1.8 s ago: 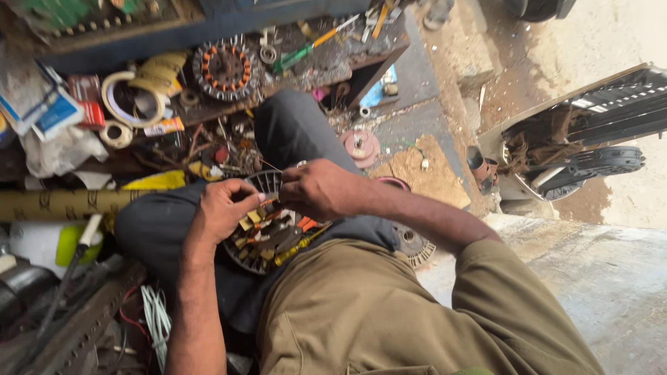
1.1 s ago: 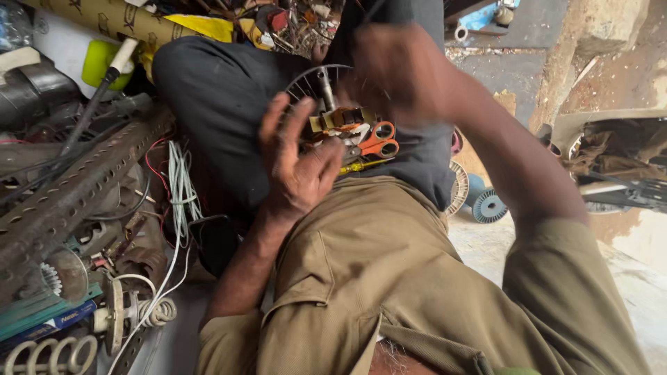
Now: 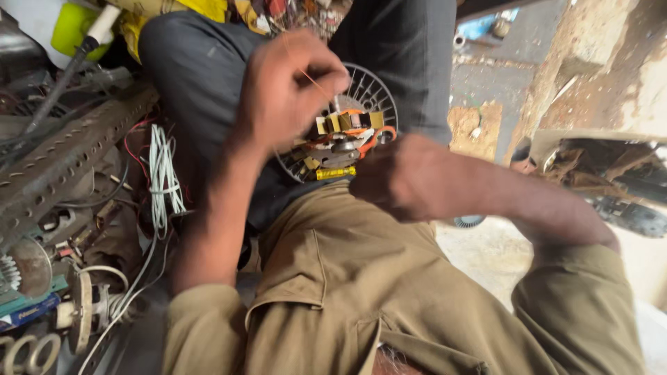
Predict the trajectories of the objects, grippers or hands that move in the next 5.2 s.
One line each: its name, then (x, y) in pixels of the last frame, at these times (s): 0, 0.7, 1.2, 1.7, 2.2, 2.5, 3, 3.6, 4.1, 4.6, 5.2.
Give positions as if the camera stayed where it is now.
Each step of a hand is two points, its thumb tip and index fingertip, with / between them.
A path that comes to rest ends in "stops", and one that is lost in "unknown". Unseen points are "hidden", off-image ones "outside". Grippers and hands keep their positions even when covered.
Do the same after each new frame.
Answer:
thin copper wire: (313, 81) (362, 39) (359, 69) (357, 99) (367, 48) (374, 14) (379, 31) (384, 24) (378, 44) (342, 44) (301, 44)
left hand: (366, 76)/(359, 71) (335, 154)/(327, 150) (353, 125)/(353, 120) (383, 77)/(379, 70) (385, 86)/(369, 67) (339, 143)/(328, 148) (361, 173)/(345, 160) (345, 169)/(341, 159) (365, 153)/(363, 141) (382, 74)/(378, 58) (356, 103)/(347, 89)
right hand: (393, 182)/(374, 170) (379, 131)/(375, 119) (393, 179)/(397, 170) (403, 179)/(396, 169) (405, 148)/(386, 130) (356, 83)/(345, 84) (375, 135)/(376, 120) (367, 105)/(356, 104) (399, 171)/(385, 160) (404, 172)/(386, 164) (403, 176)/(400, 161)

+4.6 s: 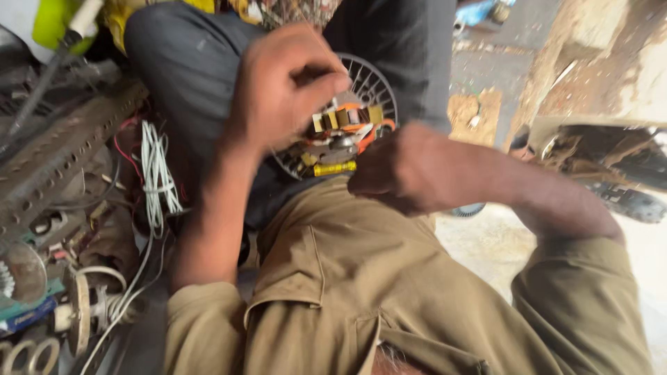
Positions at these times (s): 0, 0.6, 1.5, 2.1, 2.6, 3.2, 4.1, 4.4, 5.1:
thin copper wire: (328, 46) (288, 45) hidden hidden hidden hidden (404, 20) hidden hidden
left hand: (368, 78)/(364, 62) (343, 105)/(334, 92) (376, 74)/(352, 72) (379, 77)/(361, 63) (345, 99)/(334, 96) (359, 74)/(343, 70) (365, 155)/(370, 137) (391, 68)/(366, 57) (389, 58)/(381, 45)
right hand: (393, 171)/(375, 164) (393, 175)/(389, 160) (386, 53)/(387, 47) (395, 98)/(390, 87) (382, 45)/(373, 37) (379, 56)/(381, 54) (383, 137)/(380, 129) (414, 25)/(414, 21) (425, 146)/(431, 140)

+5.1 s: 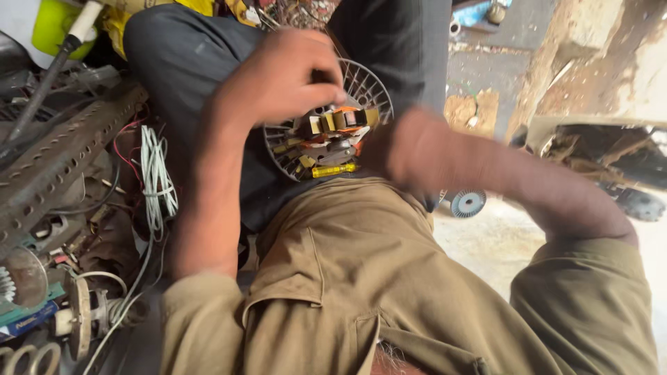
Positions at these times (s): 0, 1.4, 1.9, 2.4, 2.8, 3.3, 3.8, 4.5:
thin copper wire: hidden hidden hidden hidden (351, 40) (334, 44) hidden hidden
left hand: (367, 82)/(359, 70) (338, 156)/(328, 154) (320, 125)/(312, 119) (339, 77)/(326, 73) (349, 138)/(352, 129) (367, 91)/(355, 78) (365, 98)/(342, 79) (370, 87)/(359, 75)
right hand: (407, 157)/(414, 151) (357, 89)/(348, 78) (396, 161)/(379, 148) (396, 71)/(390, 71) (382, 180)/(369, 164) (394, 164)/(405, 164) (377, 97)/(369, 88) (399, 161)/(395, 148)

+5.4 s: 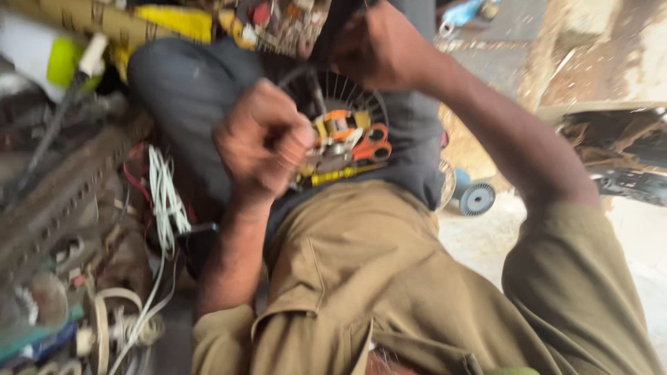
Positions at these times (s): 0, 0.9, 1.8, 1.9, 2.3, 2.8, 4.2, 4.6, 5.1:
thin copper wire: hidden hidden hidden hidden (358, 12) (327, 54) outside (346, 37) hidden
left hand: (308, 123)/(295, 124) (321, 86)/(312, 84) (327, 111)/(316, 113) (366, 89)/(345, 78) (301, 140)/(295, 138) (340, 167)/(330, 162) (306, 119)/(294, 122) (325, 146)/(323, 134) (346, 87)/(337, 78)
right hand: (340, 72)/(341, 64) (387, 185)/(377, 177) (361, 51)/(354, 47) (377, 53)/(389, 56) (345, 92)/(335, 82) (354, 148)/(360, 140) (342, 61)/(336, 55) (382, 177)/(357, 167) (392, 170)/(401, 164)

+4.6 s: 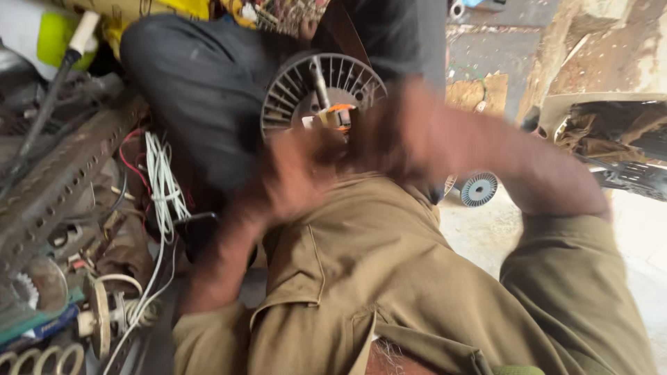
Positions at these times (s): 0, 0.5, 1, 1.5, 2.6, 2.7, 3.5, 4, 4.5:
thin copper wire: (349, 31) hidden hidden hidden (348, 58) hidden hidden hidden hidden
left hand: (325, 142)/(324, 130) (348, 84)/(339, 75) (362, 99)/(344, 82) (344, 103)/(327, 77) (343, 119)/(329, 120) (359, 86)/(337, 86) (370, 87)/(350, 73) (347, 94)/(330, 89) (329, 131)/(319, 129)
right hand: (381, 177)/(357, 167) (392, 168)/(401, 161) (391, 107)/(374, 100) (358, 39)/(351, 36) (364, 9)/(366, 5) unknown

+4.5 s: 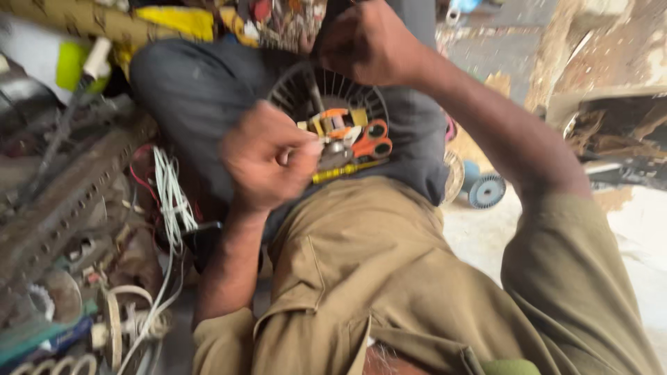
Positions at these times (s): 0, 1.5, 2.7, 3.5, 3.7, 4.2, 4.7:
left hand: (312, 138)/(304, 137) (351, 100)/(342, 85) (352, 75)/(341, 64) (314, 133)/(301, 111) (327, 116)/(323, 108) (335, 122)/(314, 89) (343, 128)/(345, 112)
right hand: (339, 71)/(331, 70) (392, 162)/(390, 155) (391, 126)/(395, 121) (380, 80)/(399, 27) (370, 85)/(384, 47) (361, 82)/(370, 46) (358, 84)/(366, 57)

